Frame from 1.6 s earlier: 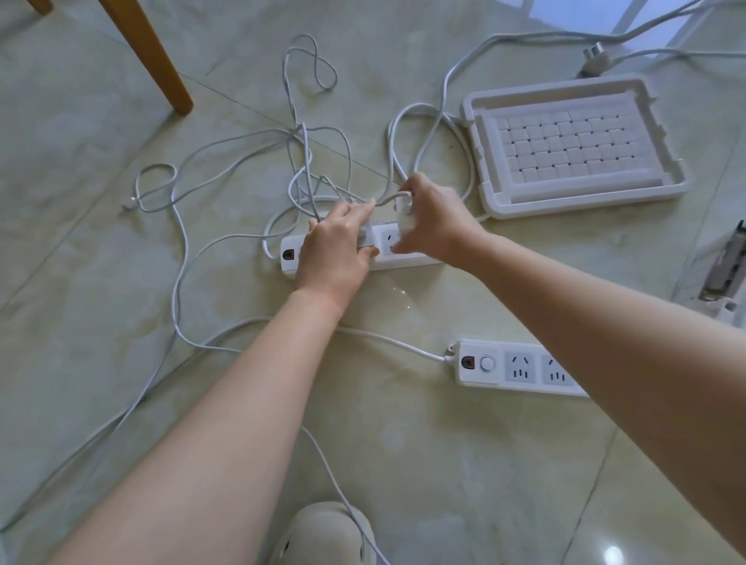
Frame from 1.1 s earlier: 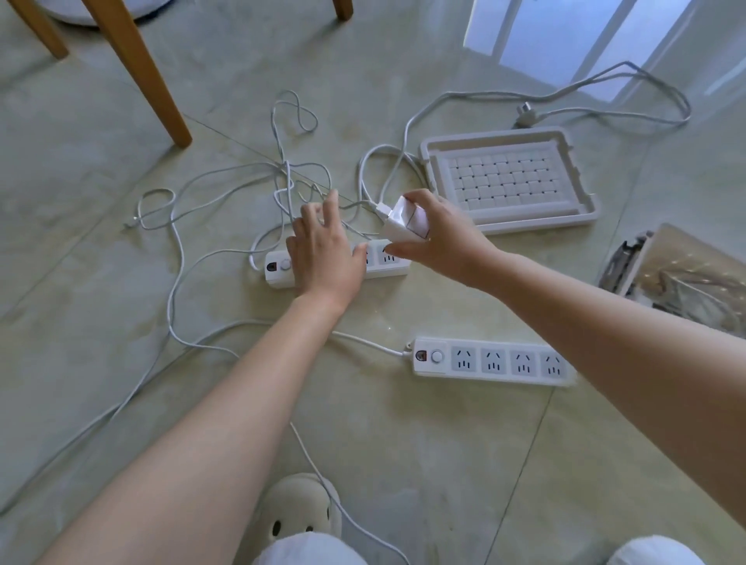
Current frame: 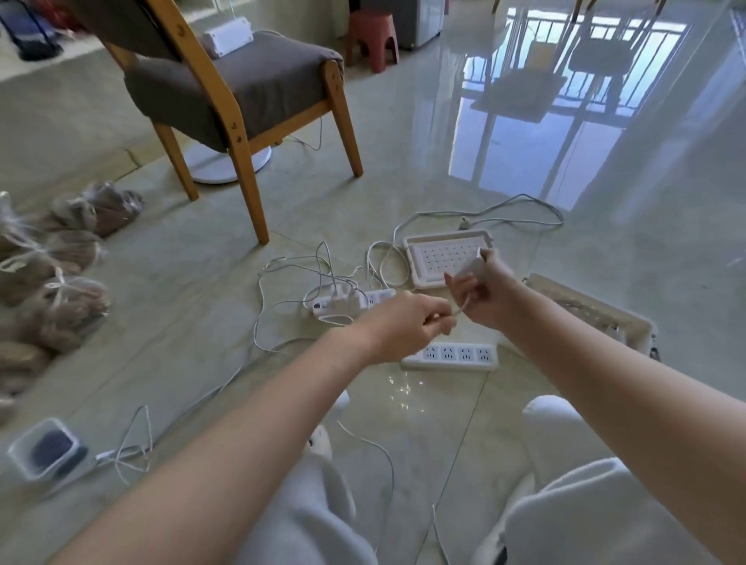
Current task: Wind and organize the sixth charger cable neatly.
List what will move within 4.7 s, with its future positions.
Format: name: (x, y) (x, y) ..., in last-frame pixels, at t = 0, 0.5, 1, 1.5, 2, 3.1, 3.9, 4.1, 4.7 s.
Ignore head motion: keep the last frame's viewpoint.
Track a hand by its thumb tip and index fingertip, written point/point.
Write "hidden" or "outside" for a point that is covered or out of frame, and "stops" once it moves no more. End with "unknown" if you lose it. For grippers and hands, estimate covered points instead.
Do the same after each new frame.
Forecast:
white charger with cable: (472, 270) (464, 336) (472, 403) (412, 459) (304, 446) (264, 501) (259, 472) (253, 470) (291, 469)
left hand: (453, 318)/(446, 332) (392, 398)/(391, 401) (408, 514)/(413, 531) (417, 481)/(422, 474) (300, 431)/(342, 440) (284, 509)/(251, 500) (261, 449)/(264, 462) (233, 455)/(272, 465) (272, 454)/(298, 481)
right hand: (474, 247)/(453, 266) (452, 320)/(456, 362) (455, 400)/(464, 416) (402, 490)/(416, 433) (367, 504)/(362, 482) (306, 481)/(325, 487) (278, 527)/(295, 524) (283, 563)/(289, 556) (352, 541)/(333, 527)

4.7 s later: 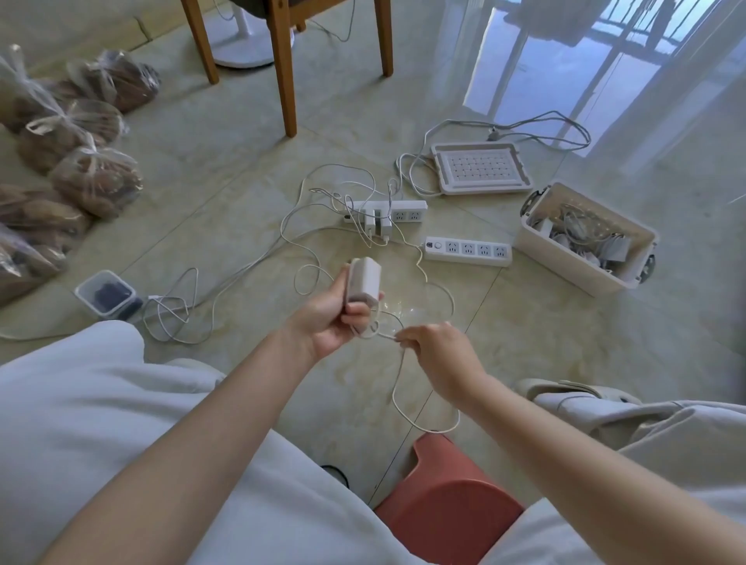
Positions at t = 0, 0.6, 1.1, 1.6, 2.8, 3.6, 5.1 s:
white charger with cable: (364, 281) (344, 267) (357, 263) (350, 280) (350, 276) (332, 280) (345, 313)
left hand: (351, 265)/(375, 283) (330, 252)/(360, 271) (348, 250)/(370, 262) (343, 251)/(362, 281) (340, 251)/(364, 274) (342, 277)/(317, 278) (363, 290)/(338, 310)
right hand: (408, 337)/(391, 330) (353, 324)/(342, 325) (378, 311)/(376, 314) (425, 249)/(430, 257) (400, 331)/(388, 342) (348, 300)/(354, 309) (402, 285)/(423, 288)

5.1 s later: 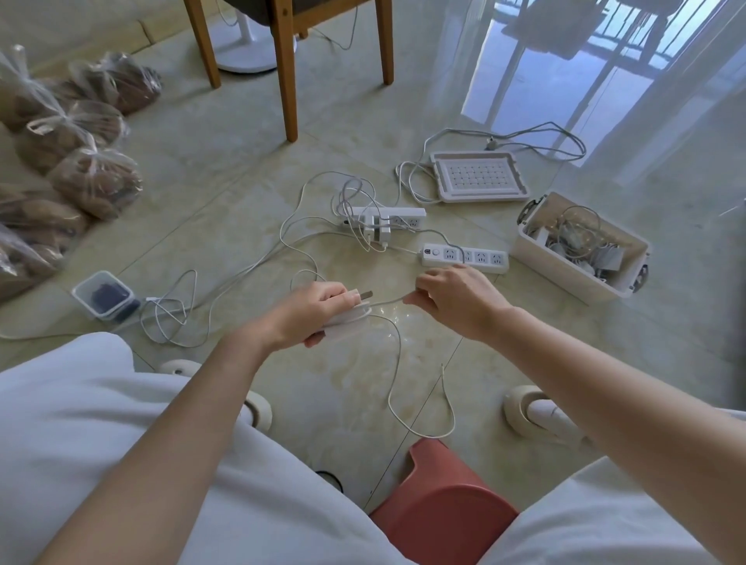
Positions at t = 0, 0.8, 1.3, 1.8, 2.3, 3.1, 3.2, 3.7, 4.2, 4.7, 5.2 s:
white charger with cable: (345, 317) (331, 280) (363, 298) (349, 317) (333, 284) (310, 265) (309, 262) (325, 263) (343, 268) (312, 274) (317, 262)
left hand: (363, 295)/(338, 314) (312, 262)/(327, 272) (360, 278)/(384, 297) (360, 306)/(344, 321) (334, 281)/(323, 283) (310, 268)/(323, 264) (313, 262)/(324, 258) (314, 248)/(340, 266) (323, 247)/(358, 268) (296, 265)/(321, 277) (298, 248)/(329, 265)
right hand: (402, 291)/(422, 293) (344, 360)/(327, 339) (416, 353)/(413, 365) (406, 294)/(404, 308) (358, 337)/(348, 353) (374, 350)/(367, 363) (392, 342)/(378, 351) (456, 350)/(443, 352) (383, 342)/(377, 325) (441, 361)/(425, 368) (424, 355)/(407, 326)

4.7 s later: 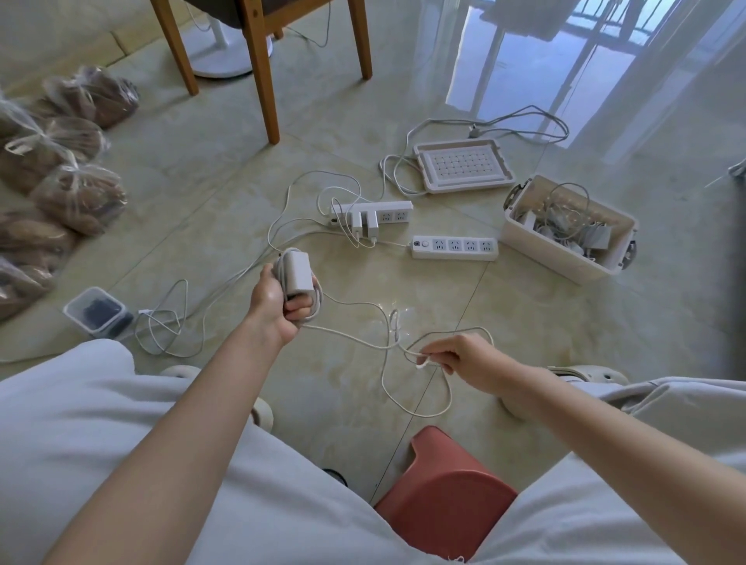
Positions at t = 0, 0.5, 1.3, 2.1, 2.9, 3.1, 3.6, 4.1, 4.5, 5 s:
white charger with cable: (297, 274) (301, 262) (336, 271) (355, 290) (357, 290) (350, 296) (357, 320) (296, 288) (330, 268) (350, 263)
left hand: (280, 267)/(306, 277) (281, 249)/(312, 263) (324, 241)/(352, 271) (361, 294)/(347, 283) (365, 291)/(346, 281) (358, 295)/(340, 291) (362, 325)/(351, 314) (299, 276)/(286, 287) (352, 263)/(339, 262) (359, 263)/(350, 258)
right hand: (432, 351)/(416, 359) (415, 346)/(396, 319) (402, 326)/(404, 343) (388, 295)/(385, 308) (389, 289)/(377, 299) (401, 299)/(390, 291) (425, 308)/(438, 296) (392, 367)/(395, 369) (365, 394)/(375, 380) (350, 319)/(361, 299)

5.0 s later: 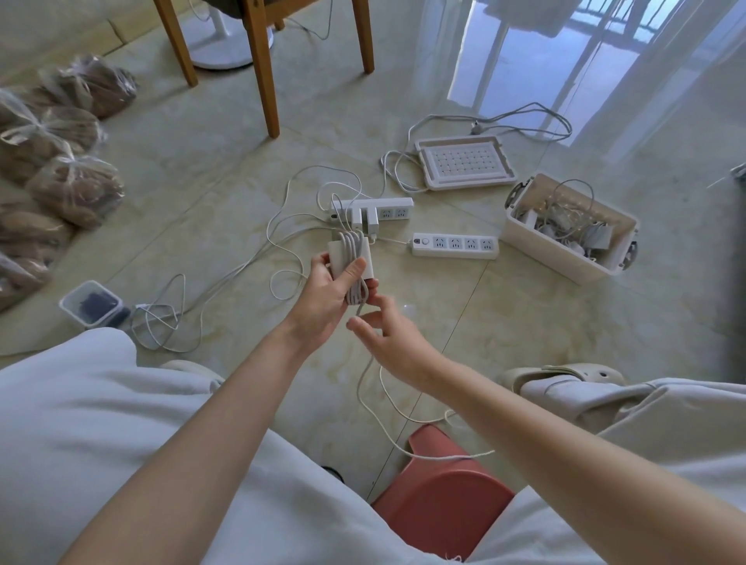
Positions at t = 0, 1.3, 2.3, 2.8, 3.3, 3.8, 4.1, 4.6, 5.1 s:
white charger with cable: (351, 261) (344, 294) (332, 268) (357, 269) (350, 333) (335, 293) (328, 279) (355, 306) (361, 321)
left hand: (359, 261)/(351, 255) (366, 301)/(344, 298) (331, 263)/(323, 262) (340, 254)/(369, 253) (359, 314)/(349, 330) (334, 277)/(327, 283) (304, 256)/(338, 263) (348, 267)/(363, 297) (360, 284)/(375, 316)
right hand: (350, 318)/(361, 298) (404, 278)/(431, 297) (358, 319)/(346, 321) (379, 337)/(376, 353) (414, 311)/(421, 328) (371, 317)/(356, 318) (344, 369)/(326, 362) (406, 333)/(403, 334) (375, 321)/(373, 328)

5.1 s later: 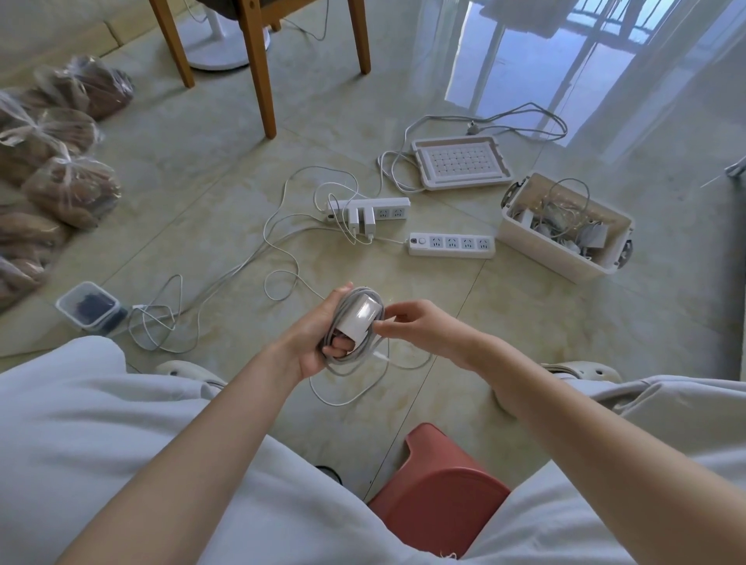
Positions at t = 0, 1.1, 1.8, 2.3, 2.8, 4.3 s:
white charger with cable: (357, 319) (351, 312) (355, 322) (336, 291) (347, 298) (357, 302)
left hand: (355, 283)/(370, 315) (347, 273)/(352, 293) (353, 288)/(358, 309) (314, 274)/(339, 283) (336, 270)/(349, 288) (350, 272)/(372, 293)
right hand: (370, 320)/(368, 327) (397, 352)/(399, 354) (445, 311)/(434, 309) (396, 364)/(386, 374) (429, 343)/(415, 345) (366, 337)/(360, 325)

